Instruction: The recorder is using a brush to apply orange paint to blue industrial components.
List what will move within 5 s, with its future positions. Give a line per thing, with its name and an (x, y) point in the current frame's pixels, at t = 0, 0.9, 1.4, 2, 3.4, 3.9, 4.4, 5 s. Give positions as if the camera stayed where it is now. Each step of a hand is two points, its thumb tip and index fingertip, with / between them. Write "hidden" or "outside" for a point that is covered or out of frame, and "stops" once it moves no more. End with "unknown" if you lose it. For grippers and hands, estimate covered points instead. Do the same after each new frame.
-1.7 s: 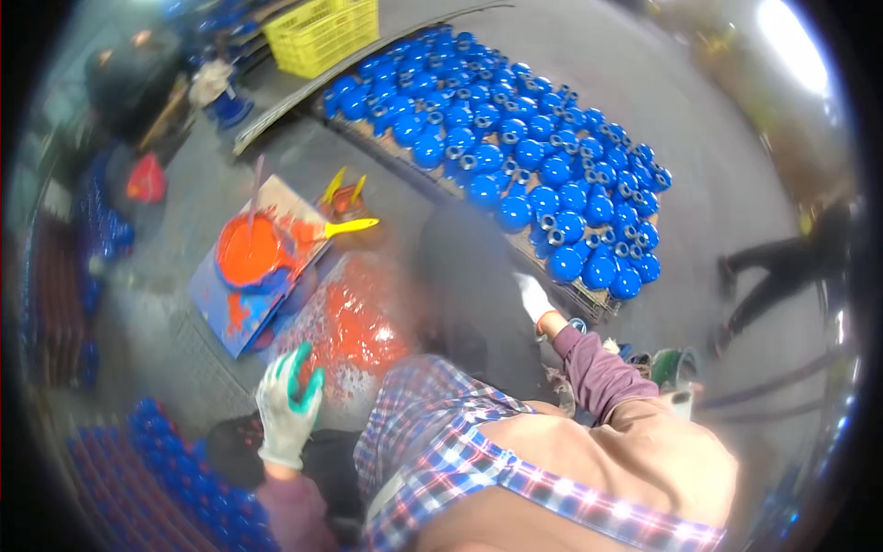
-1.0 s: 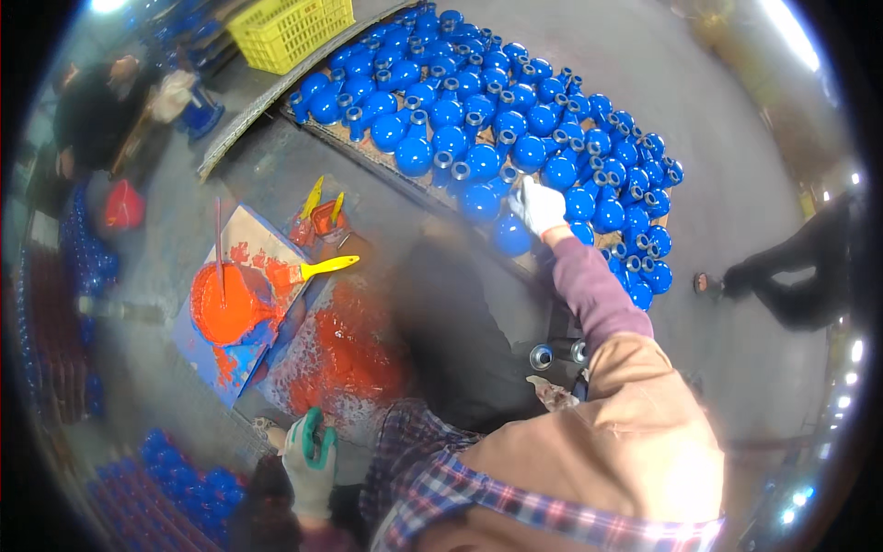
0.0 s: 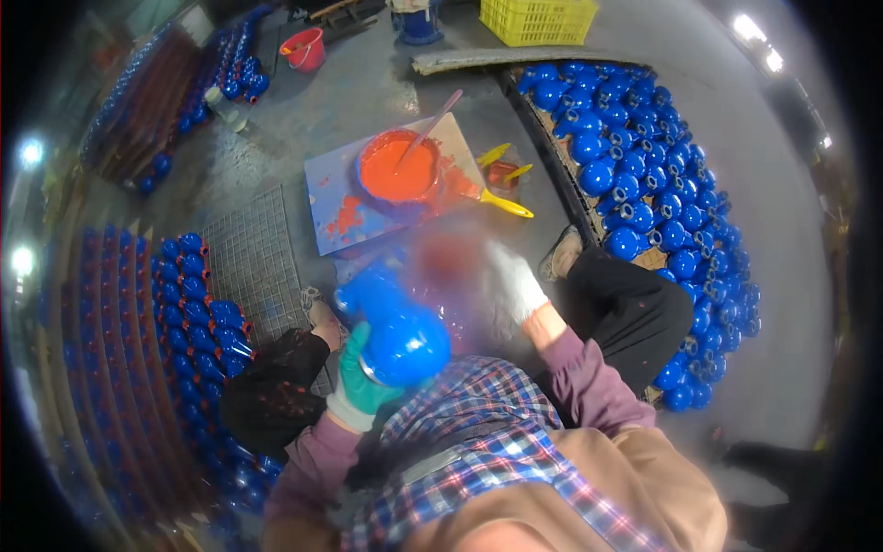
blue metal valve housing: (393, 327) (382, 328) (359, 316) (402, 303) (414, 316) (412, 322) (410, 345) (390, 345)
yellow-handled paintbrush: (494, 201) (463, 147) (486, 164) (434, 223) (471, 281) (486, 295) (518, 262) (531, 279)
left hand: (355, 322)/(399, 311) (349, 336)/(387, 326) (374, 350)/(336, 300) (372, 343)/(400, 323) (407, 335)/(401, 322) (366, 332)/(415, 329) (371, 338)/(400, 323) (344, 335)/(375, 323)
right hand: (483, 246)/(476, 238) (452, 154)/(458, 147) (482, 162)/(483, 162) (426, 230)/(433, 234) (463, 296)/(465, 273) (486, 312)/(478, 293) (512, 271)/(518, 245) (530, 287)/(535, 266)

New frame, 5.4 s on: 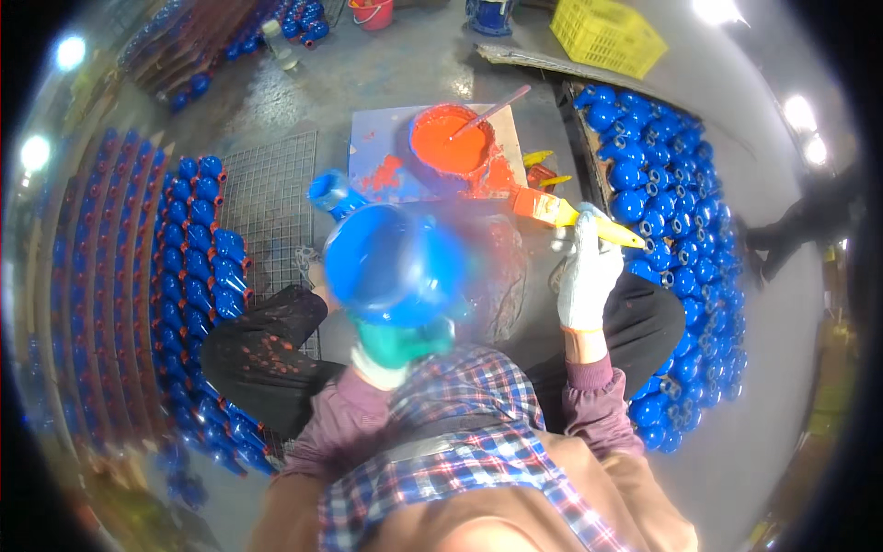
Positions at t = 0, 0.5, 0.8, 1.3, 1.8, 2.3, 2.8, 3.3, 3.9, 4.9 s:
blue metal valve housing: (386, 259) (366, 241) (370, 235) (436, 281) (458, 281) (442, 285) (427, 260) (434, 264) (429, 288) (445, 283)
yellow-handled paintbrush: (575, 218) (498, 145) (516, 154) (542, 186) (525, 161) (549, 236) (540, 268) (544, 284) (505, 204) (559, 276)
left hand: (346, 261)/(411, 236) (320, 235)/(372, 232) (348, 235)/(370, 223) (413, 296)/(434, 262) (432, 321)/(466, 314) (428, 306)/(416, 241) (419, 255)/(429, 244) (394, 237)/(438, 243) (399, 308)/(416, 262) (443, 313)/(417, 266)
right hand: (582, 220)/(583, 207) (487, 148)/(504, 147) (509, 154)/(518, 150) (557, 173)/(544, 179) (517, 166)/(512, 160) (529, 242)/(530, 219) (525, 278)/(524, 257) (546, 308)/(545, 283) (501, 189)/(502, 204) (543, 276)/(548, 259)

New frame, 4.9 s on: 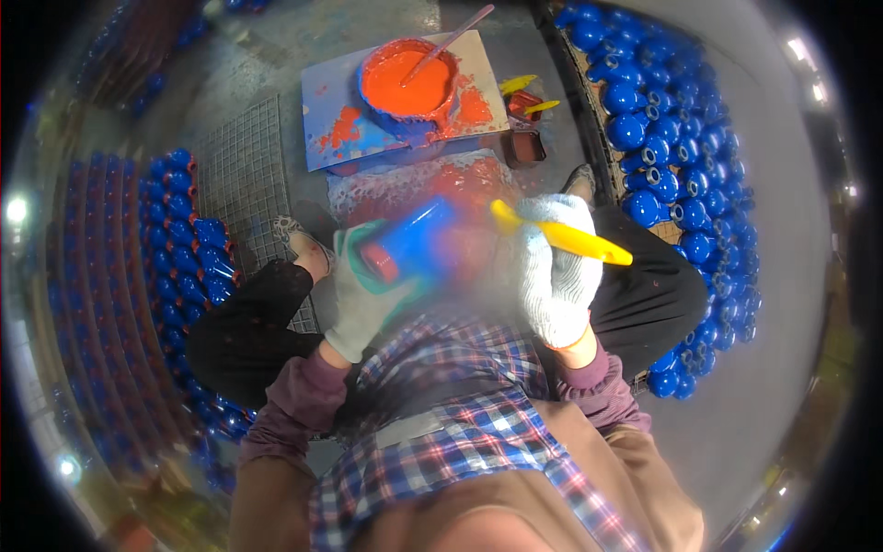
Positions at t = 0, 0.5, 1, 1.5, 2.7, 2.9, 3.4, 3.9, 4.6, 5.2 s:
blue metal valve housing: (417, 243) (423, 252) (385, 263) (406, 261) (412, 253) (415, 256) (391, 248) (404, 249) (429, 256) (436, 253)
yellow-handled paintbrush: (541, 230) (501, 224) (526, 210) (564, 192) (513, 254) (500, 256) (498, 269) (574, 232) (627, 243) (601, 265)
left hand: (420, 276)/(382, 229) (381, 231)/(422, 230) (365, 253)/(435, 270) (374, 270)/(398, 254) (395, 278)/(398, 238) (386, 248)/(417, 232) (336, 233)/(402, 229) (354, 278)/(379, 227) (395, 268)/(408, 216) (392, 266)/(411, 209)
right hand: (520, 230)/(524, 211) (495, 247)/(504, 219) (520, 239)/(533, 220) (569, 191)/(571, 174) (483, 247)/(496, 233) (477, 263)/(490, 246) (496, 283)/(488, 267) (560, 248)/(579, 229) (612, 256)/(627, 219) (572, 276)/(580, 247)

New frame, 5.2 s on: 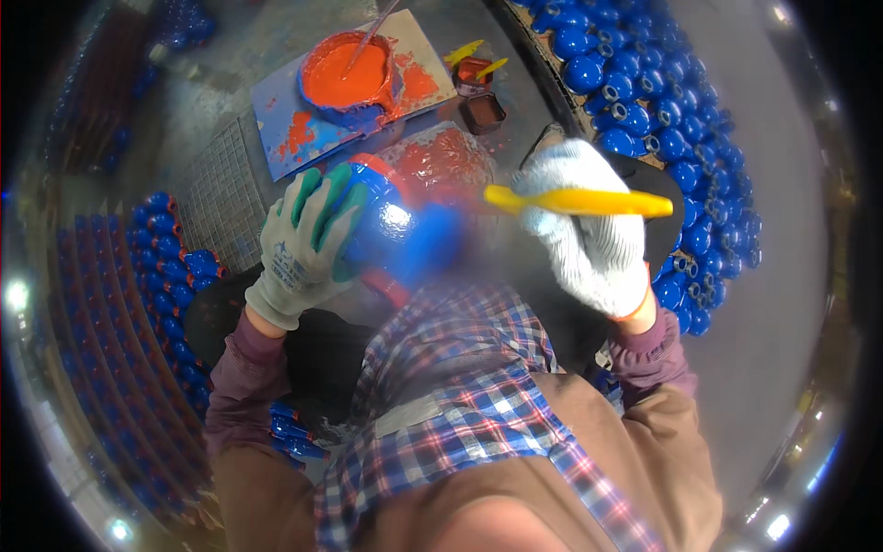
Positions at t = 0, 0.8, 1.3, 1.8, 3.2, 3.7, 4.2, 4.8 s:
blue metal valve housing: (397, 230) (369, 195) (370, 192) (348, 174) (411, 182) (439, 180) (394, 218) (362, 226)
yellow-handled paintbrush: (552, 201) (464, 202) (483, 198) (434, 211) (402, 241) (415, 241) (389, 288) (364, 306)
left hand: (361, 254)/(360, 193) (386, 233)/(363, 190) (316, 176)/(374, 160) (360, 222)/(325, 155) (387, 144)/(422, 160) (386, 155)/(436, 162) (349, 188)/(405, 173) (343, 237)/(365, 223)
right hand: (525, 220)/(522, 187) (453, 210)/(454, 185) (477, 206)/(482, 183) (428, 232)/(427, 218) (638, 487)/(639, 480) (683, 551)/outside (738, 452)/(740, 439) (518, 272)/(505, 256)

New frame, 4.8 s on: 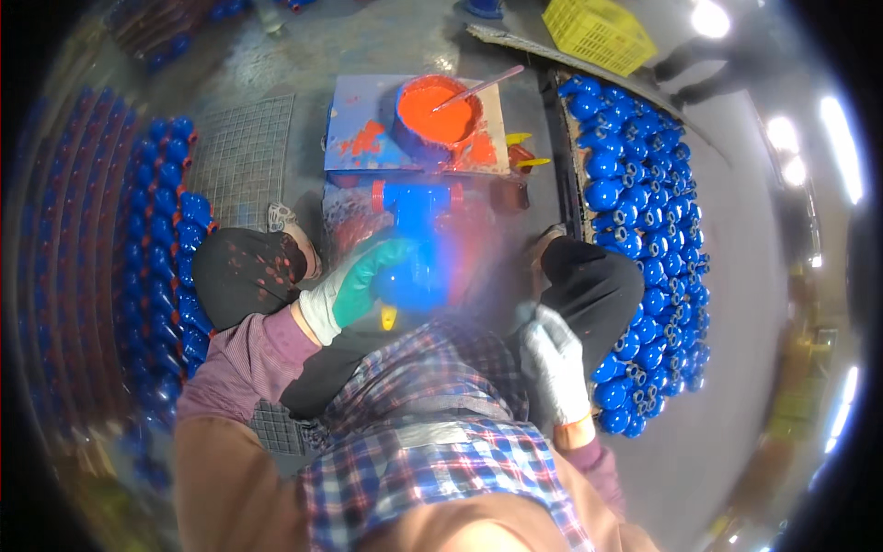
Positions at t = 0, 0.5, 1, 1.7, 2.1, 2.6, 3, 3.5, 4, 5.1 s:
blue metal valve housing: (417, 246) (402, 245) (402, 251) (406, 253) (406, 254) (404, 253) (395, 243) stops
yellow-handled paintbrush: (388, 316) (374, 319) stops
thin metal scraper blade: hidden (508, 272) (498, 259) (506, 262) (488, 256) (475, 246) (491, 250) (478, 243) (473, 254) (474, 258)
left hand: (399, 246)/(416, 245) (383, 275)/(400, 270) (380, 280)/(398, 280) (407, 295)/(390, 240) (409, 300)/(379, 235) (400, 285)/(386, 238) (398, 280)/(393, 250) (409, 295)/(382, 237) (402, 279)/(378, 234) (405, 282)/(381, 241)
right hand: (530, 329)/(519, 315) (511, 266)/(500, 270) (502, 251)/(492, 243) (501, 238)/(502, 233) (480, 235)/(487, 231) (472, 259)/(481, 251) (489, 255)/(495, 245) (474, 244)/(483, 237) (475, 275)/(483, 261) (460, 258)/(475, 254)

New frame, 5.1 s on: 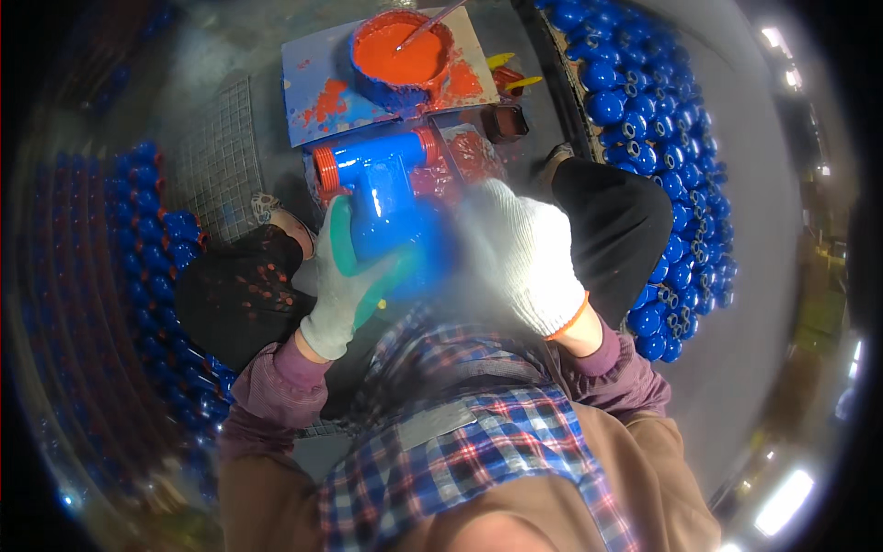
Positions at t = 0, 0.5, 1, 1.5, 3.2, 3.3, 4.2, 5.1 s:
blue metal valve housing: (389, 214) (397, 214) (392, 211) (392, 212) (407, 199) (396, 204) (402, 183) (408, 182)
yellow-handled paintbrush: (381, 304) (382, 303) (382, 302) (382, 301) (404, 286) (401, 288) (443, 250) (586, 154)
thin metal scraper blade: (476, 214) (488, 213) (524, 216) (626, 211) hidden hidden hidden hidden
left hand: (405, 253)/(369, 210) (405, 255)/(372, 202) (406, 264)/(367, 192) (378, 248)/(373, 212) (354, 178)/(407, 167) (339, 176)/(398, 165) (343, 162)/(410, 151) (413, 238)/(386, 158)
right hand: (460, 217)/(476, 210) (492, 229)/(500, 222) (517, 209)/(516, 202) (629, 213)/(628, 202) (728, 398)/(733, 403) (739, 326)/(742, 323) (456, 258)/(434, 233) (581, 162)/(589, 136)

